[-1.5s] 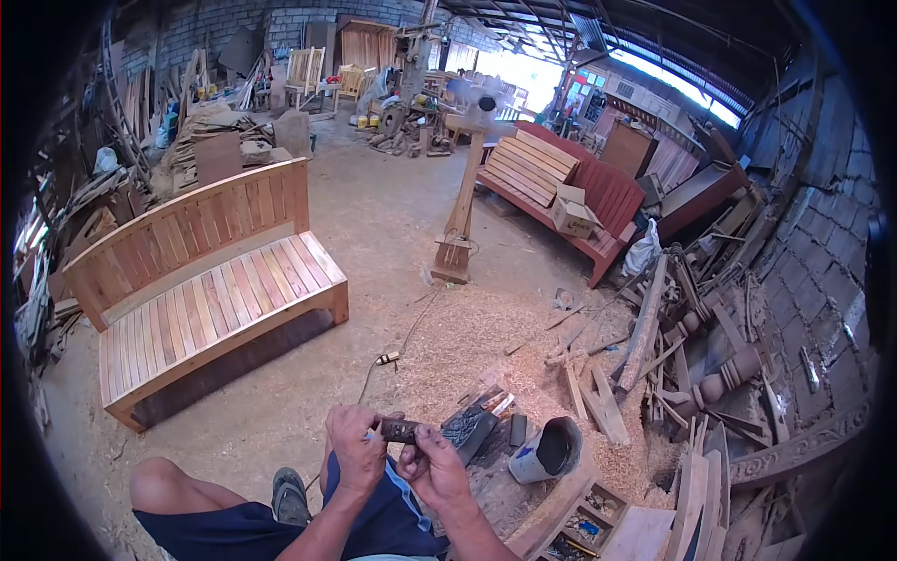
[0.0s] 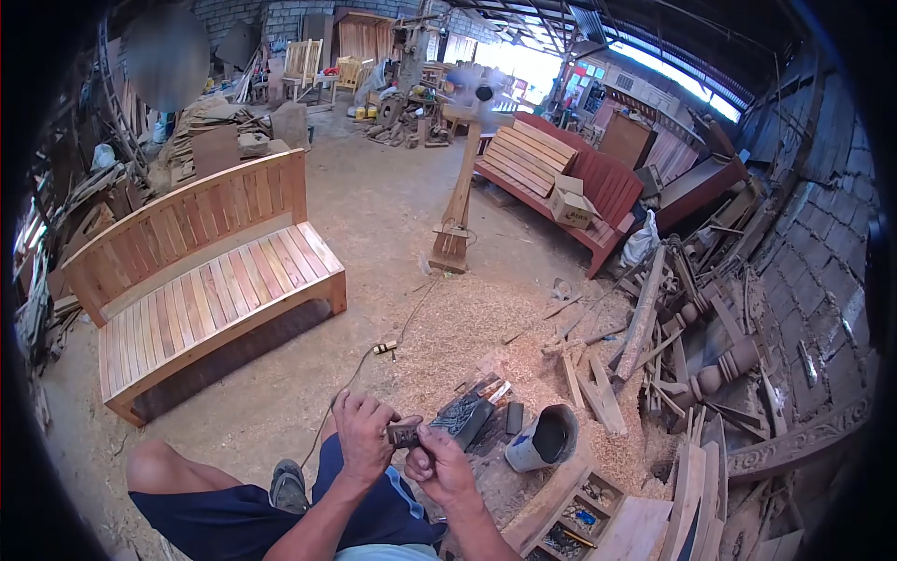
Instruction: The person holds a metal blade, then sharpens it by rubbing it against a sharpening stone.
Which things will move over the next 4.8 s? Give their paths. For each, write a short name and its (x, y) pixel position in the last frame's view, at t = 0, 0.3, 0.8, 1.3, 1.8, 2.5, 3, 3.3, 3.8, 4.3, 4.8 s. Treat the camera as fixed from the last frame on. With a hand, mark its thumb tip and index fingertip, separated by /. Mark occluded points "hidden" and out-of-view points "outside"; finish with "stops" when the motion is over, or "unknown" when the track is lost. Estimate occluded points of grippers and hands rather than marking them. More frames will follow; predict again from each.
dark metal plane blade: (402, 436) (407, 428) (422, 418) (564, 415) (559, 417) (553, 420) (500, 401) (498, 402) (489, 414) stops
left hand: (409, 420)/(393, 418) (409, 417)/(395, 416) (408, 410)/(404, 408) (339, 256)/(323, 264) (240, 304)/(234, 300) (219, 419)/(213, 409) stops
right hand: (427, 424)/(412, 427) (432, 419)/(420, 425) (442, 414)/(429, 416) (579, 410)/(580, 409) (540, 440)/(543, 436) (559, 420)/(560, 413) (498, 396)/(499, 396) (493, 399)/(495, 396) (484, 410)/(487, 410) stops

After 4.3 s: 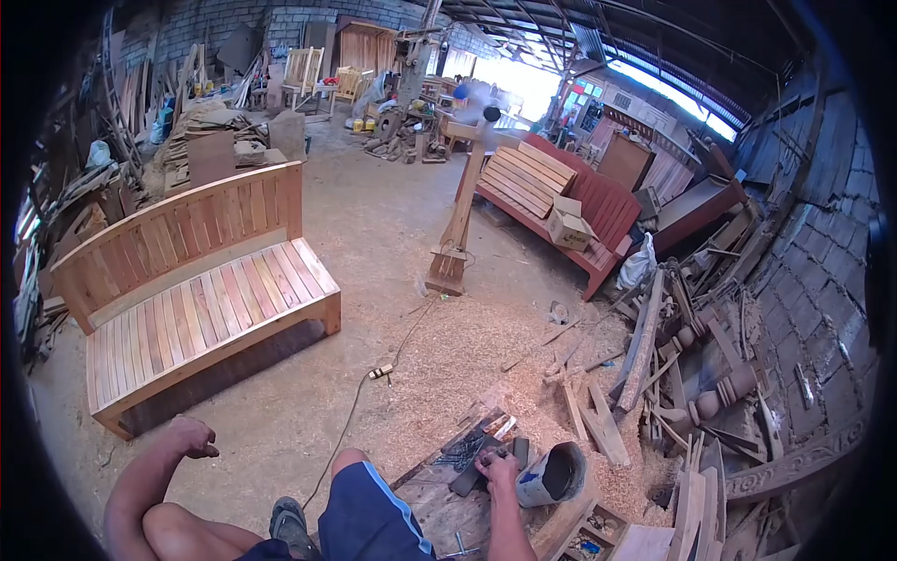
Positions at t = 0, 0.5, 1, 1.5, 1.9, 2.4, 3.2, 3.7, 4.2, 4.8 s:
dark metal plane blade: (493, 454) (495, 456) (490, 455) (495, 460) (494, 459) (495, 460) (500, 449) (496, 446) (515, 440) (496, 455)
right hand: (487, 451)/(489, 449) (491, 453)/(492, 451) (485, 455)/(483, 451) (489, 456)/(491, 455) (490, 456)/(488, 454) (489, 459)/(490, 455) (500, 446)/(500, 442) (492, 448)/(493, 444) (511, 445)/(515, 440) (490, 457)/(502, 445)

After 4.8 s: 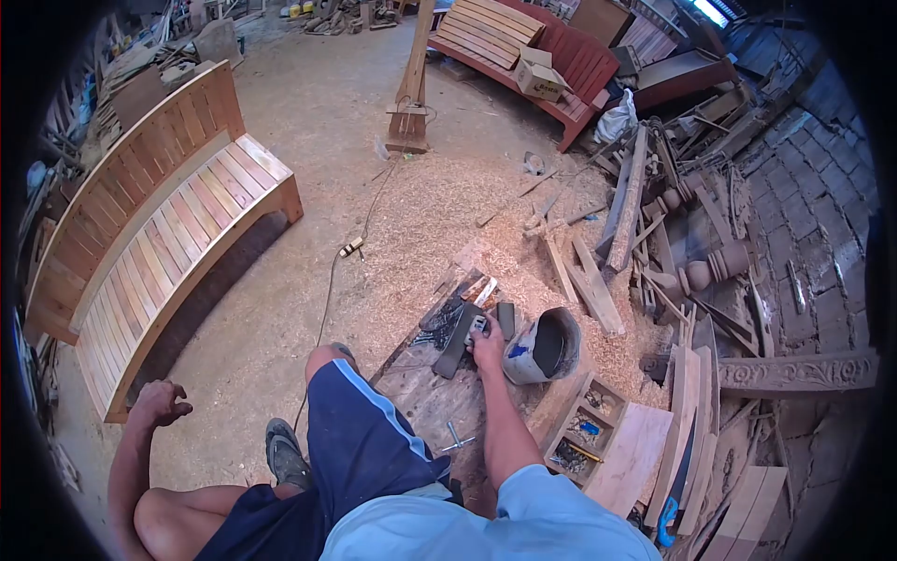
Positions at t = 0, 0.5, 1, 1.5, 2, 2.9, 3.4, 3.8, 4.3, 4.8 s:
dark metal plane blade: (478, 328) (476, 320) (479, 313) (473, 333) (479, 312) hidden hidden (485, 312) (477, 331) (487, 312)
left hand: (189, 413)/(181, 400) (196, 406)/(187, 393) (202, 404)/(194, 393) (177, 384)/(179, 377) (180, 401)/(181, 400) (175, 394)/(183, 385) (182, 407)/(189, 397) (177, 412)/(188, 406) (177, 403)/(188, 395) (177, 409)/(189, 403)
right hand: (471, 331)/(483, 315) (469, 321)/(486, 304) (473, 319)/(491, 304) (465, 325)/(484, 311) (473, 318)/(492, 304) (466, 328)/(487, 309) (473, 324)/(496, 305) (478, 315)/(498, 305) (470, 327)/(489, 316) (480, 313)/(499, 303)

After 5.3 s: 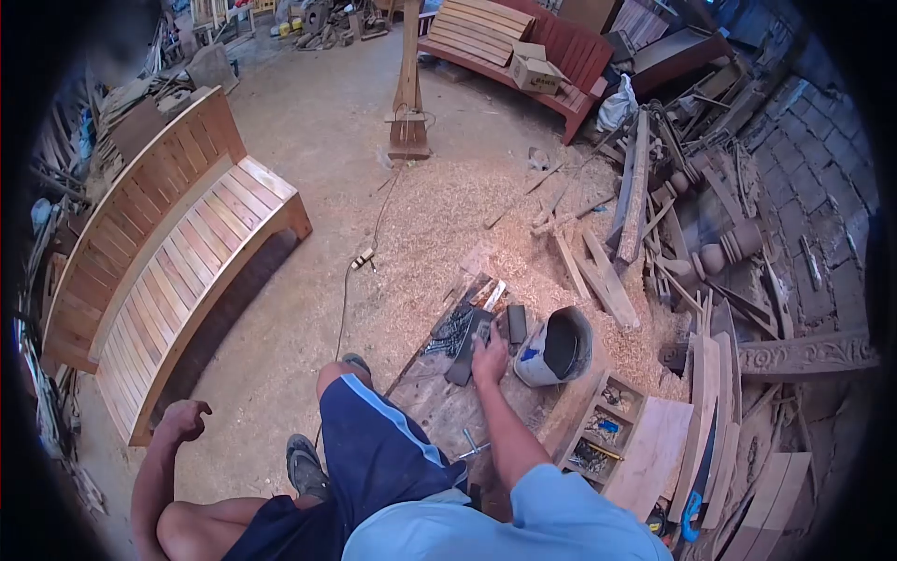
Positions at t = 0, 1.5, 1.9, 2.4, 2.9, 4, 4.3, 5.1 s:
dark metal plane blade: (482, 334) (494, 319) (485, 333) (484, 321) (484, 336) (482, 335) (478, 334) (494, 316)

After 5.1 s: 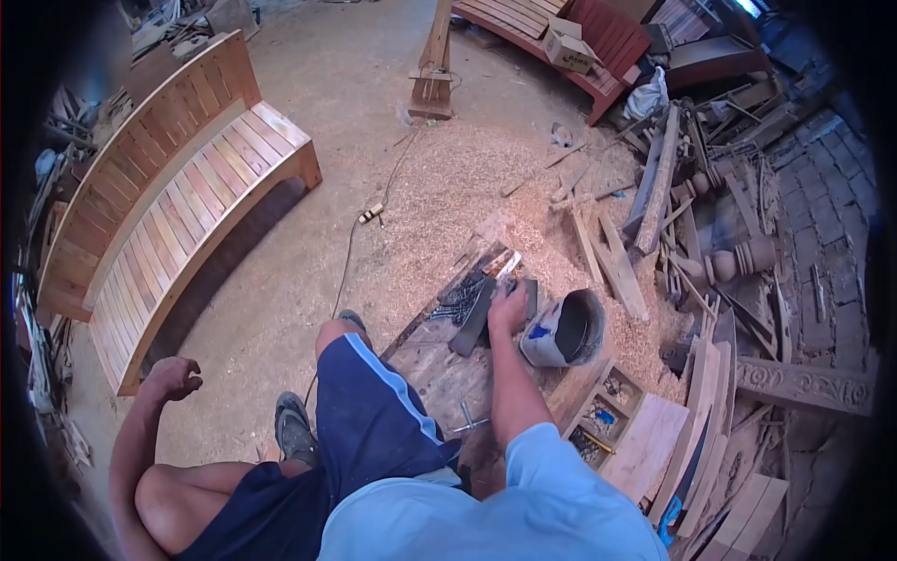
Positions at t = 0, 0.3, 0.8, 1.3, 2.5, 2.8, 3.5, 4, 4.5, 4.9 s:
dark metal plane blade: (507, 288) (506, 291) (498, 305) (503, 291) (497, 310) (495, 309) (494, 311) (504, 290) (496, 303) (549, 333)
right hand: (498, 297)/(517, 290) (500, 291)/(517, 283) (492, 303)/(509, 295) (496, 293)/(510, 287) (492, 303)/(506, 295) (487, 307)/(503, 297) (487, 302)/(502, 293) (498, 290)/(513, 284) (490, 305)/(508, 297) (549, 334)/(564, 325)

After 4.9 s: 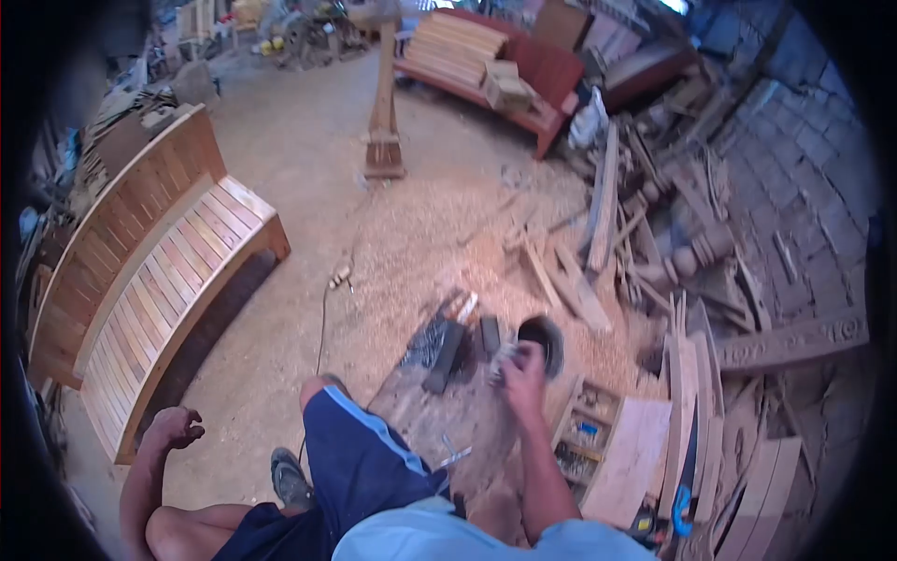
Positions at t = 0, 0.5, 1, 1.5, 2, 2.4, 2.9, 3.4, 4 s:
dark metal plane blade: (505, 356) (518, 352) (531, 348) (543, 344) (472, 328) (463, 329) (462, 338) (455, 343) (456, 345)
right hand: (504, 357)/(518, 347) (517, 363)/(519, 354) (518, 355)/(517, 348) (555, 343)/(548, 331) (471, 323)/(469, 319) (460, 324)/(459, 323) (455, 332)/(456, 329) (450, 338)/(450, 334) (451, 340)/(454, 335)

